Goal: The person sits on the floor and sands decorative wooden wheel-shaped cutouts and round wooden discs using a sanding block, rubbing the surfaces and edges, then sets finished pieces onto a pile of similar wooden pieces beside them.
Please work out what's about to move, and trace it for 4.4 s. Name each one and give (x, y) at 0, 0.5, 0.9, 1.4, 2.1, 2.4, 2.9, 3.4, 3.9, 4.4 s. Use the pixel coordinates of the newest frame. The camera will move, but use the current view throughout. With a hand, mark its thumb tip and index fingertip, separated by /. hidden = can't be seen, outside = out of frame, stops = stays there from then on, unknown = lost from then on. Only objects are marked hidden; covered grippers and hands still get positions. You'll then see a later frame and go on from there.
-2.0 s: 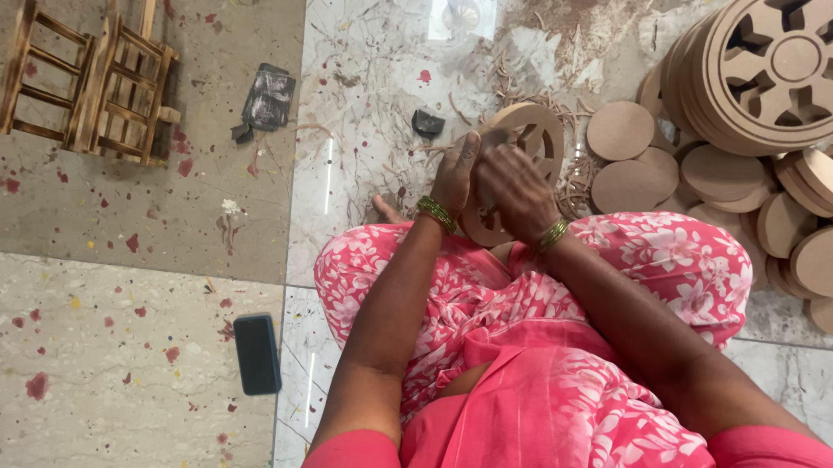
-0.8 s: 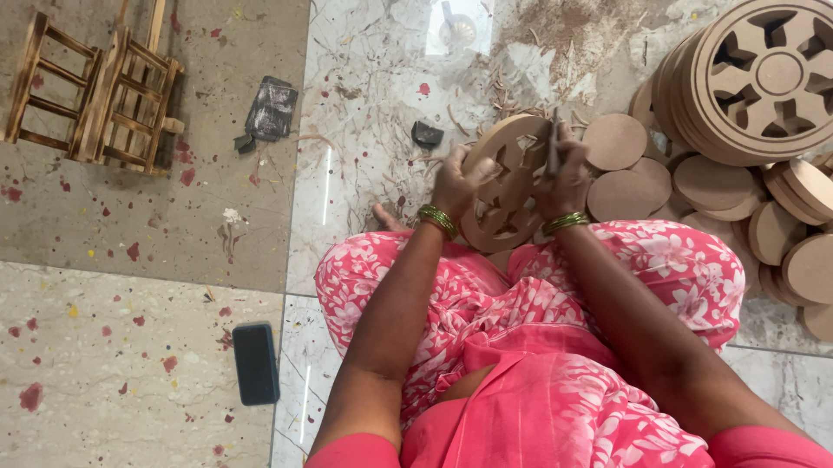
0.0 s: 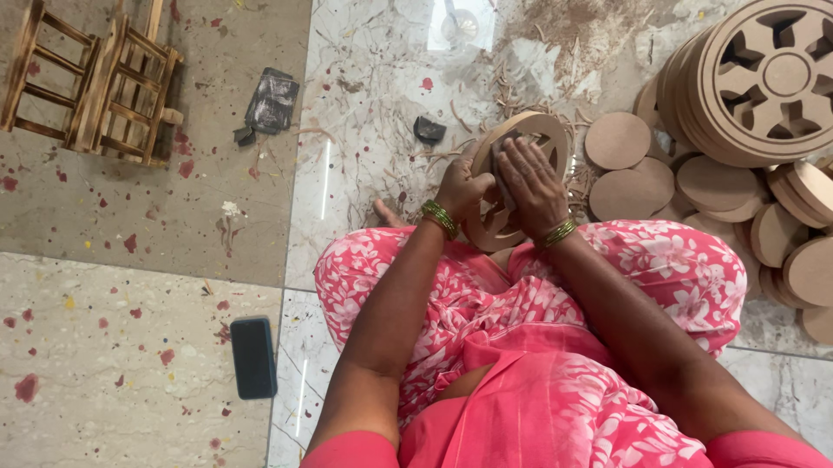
wooden wheel with cutouts: (515, 181) (513, 181) (513, 180) (514, 182) (515, 182) (513, 182) (512, 180) (510, 181) (505, 155) (512, 178)
dark sandpaper piece: (502, 149) (502, 149) (511, 143) (538, 134) (496, 153) (548, 141) (534, 143) (532, 149) (566, 132) (491, 151)
left hand: (490, 177)/(496, 137) (485, 151)/(497, 136) (484, 148)/(498, 151) (483, 148)/(501, 138) (479, 146)/(500, 144) (481, 145)/(502, 142) (476, 143)/(498, 139) (494, 152)/(491, 133) (473, 141)/(460, 121) (466, 139)/(491, 145)
right hand: (506, 177)/(502, 152) (499, 181)/(496, 158) (509, 170)/(510, 141) (540, 158)/(539, 124) (494, 187)/(489, 165) (543, 160)/(556, 122) (538, 154)/(541, 124) (534, 153)/(540, 124) (567, 144)/(581, 112) (491, 194)/(483, 169)

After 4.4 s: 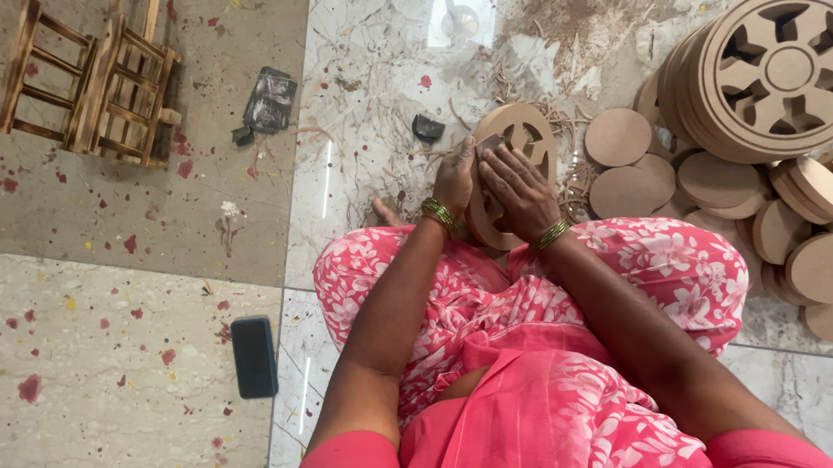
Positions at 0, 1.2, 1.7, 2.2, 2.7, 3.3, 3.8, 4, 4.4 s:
wooden wheel with cutouts: (512, 175) (512, 177) (512, 177) (512, 176) (512, 177) (509, 176) (495, 147) (502, 160) (510, 176)
dark sandpaper piece: (491, 148) (532, 145) (530, 145) (527, 140) (524, 142) (551, 145) (560, 126) (540, 128) (486, 148)
left hand: (465, 137)/(491, 143) (472, 141)/(494, 144) (470, 144)/(493, 149) (470, 143)/(494, 154) (466, 143)/(494, 161) (490, 152)/(486, 156) (459, 138)/(466, 132) (472, 140)/(479, 143) (456, 132)/(487, 145)
right hand: (491, 192)/(483, 167) (526, 163)/(537, 122) (522, 157)/(535, 121) (521, 156)/(531, 122) (517, 157)/(527, 123) (560, 146)/(560, 109) (566, 136)/(580, 100) (547, 146)/(556, 114) (490, 186)/(481, 167)

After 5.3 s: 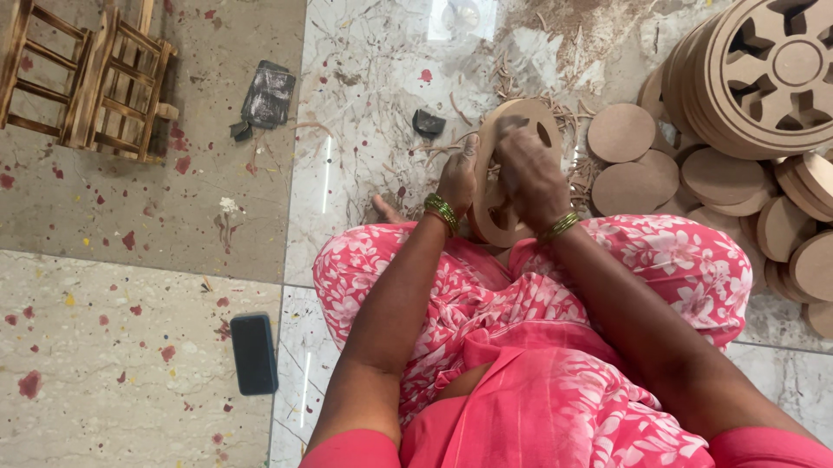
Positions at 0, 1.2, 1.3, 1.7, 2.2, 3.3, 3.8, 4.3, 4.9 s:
wooden wheel with cutouts: (515, 172) (514, 172) (514, 172) (514, 172) (515, 171) (502, 147) (503, 163) (509, 171) (510, 173)
dark sandpaper piece: (510, 130) (491, 141) (514, 129) (493, 140) (491, 142) (538, 148) (537, 152) (496, 150) (519, 150)
left hand: (473, 129)/(487, 169) (463, 135)/(495, 143) (464, 132)/(497, 154) (463, 132)/(492, 140) (464, 132)/(497, 143) (477, 141)/(463, 142) (480, 141)/(483, 145) (478, 135)/(489, 153) (463, 129)/(492, 143)
right hand: (505, 158)/(502, 133) (494, 186)/(485, 163) (519, 159)/(507, 132) (497, 186)/(488, 160) (495, 188)/(485, 164) (538, 165)/(544, 127) (535, 168)/(548, 133) (499, 184)/(496, 147) (520, 159)/(528, 123)

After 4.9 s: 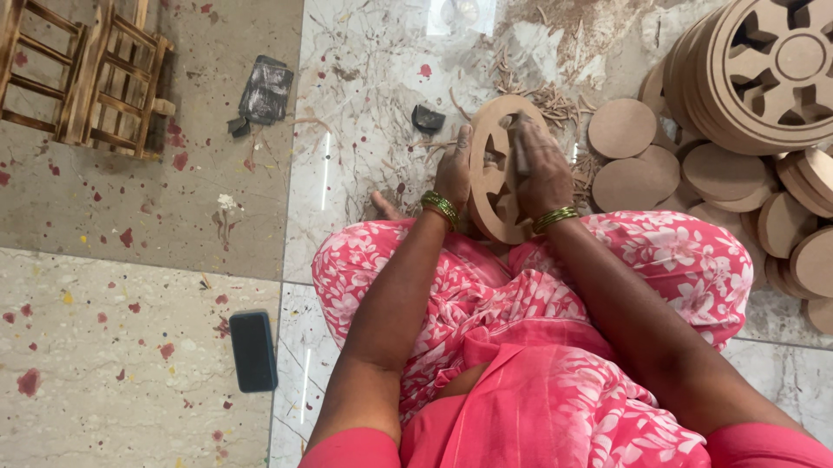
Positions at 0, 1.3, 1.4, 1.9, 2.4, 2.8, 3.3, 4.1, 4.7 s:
dark sandpaper piece: (519, 146) (526, 145) (503, 132) (520, 142) (533, 141) (519, 145) (507, 134) (530, 143) (521, 143)
right hand: (520, 156)/(528, 118) (529, 156)/(531, 124) (509, 165)/(506, 137) (521, 150)/(523, 122) (536, 153)/(533, 119) (525, 157)/(523, 121) (512, 165)/(506, 131) (532, 151)/(530, 121) (524, 156)/(519, 122)

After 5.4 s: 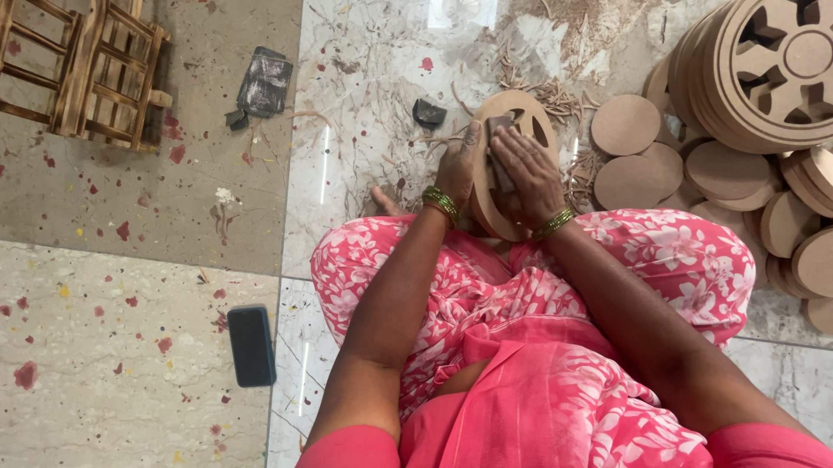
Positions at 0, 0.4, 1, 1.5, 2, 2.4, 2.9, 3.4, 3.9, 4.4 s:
wooden wheel with cutouts: (513, 165) (511, 165) (542, 149) (501, 146) (473, 164) (501, 151) (514, 161) stops
dark sandpaper piece: (500, 134) (532, 146) (644, 123) (557, 142) (522, 161) (557, 135) (508, 128) (494, 118) (494, 113) (505, 110)
left hand: (473, 122)/(494, 138) (491, 132)/(499, 142) (512, 155)/(508, 134) (488, 119)/(469, 90) (458, 139)/(430, 101) (479, 154)/(459, 97) (492, 163)/(488, 111) (493, 166)/(484, 104) stops
right hand: (503, 168)/(495, 143) (535, 170)/(530, 133) (638, 133)/(678, 101) (565, 151)/(557, 134) (533, 168)/(523, 153) (562, 146)/(569, 112) (509, 164)/(507, 125) (496, 146)/(488, 119) (500, 143)/(489, 116) (501, 142)/(499, 114)

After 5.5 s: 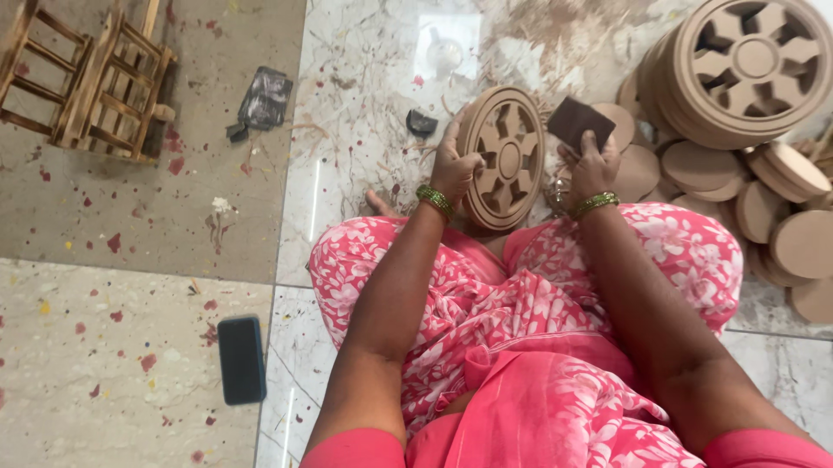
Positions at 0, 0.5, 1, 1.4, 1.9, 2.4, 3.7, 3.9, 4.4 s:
wooden wheel with cutouts: (504, 159) (501, 169) (500, 176) (504, 176) (503, 179) (496, 181) (505, 179) stops
dark sandpaper piece: (581, 125) (564, 94) (478, 125) (491, 120) (507, 115) (522, 109) (484, 121) (532, 112) hidden
left hand: (481, 158)/(471, 104) (494, 141)/(489, 121) (480, 158)/(488, 143) (481, 176)/(484, 124) (484, 179)/(487, 125) (475, 179)/(479, 126) stops
right hand: (589, 124)/(587, 114) (569, 98)/(584, 99) (494, 161)/(474, 126) (515, 158)/(495, 116) (515, 155)/(514, 102) (522, 158)/(518, 99) (492, 157)/(481, 123) (527, 167)/(539, 103) (522, 166)/(546, 107)

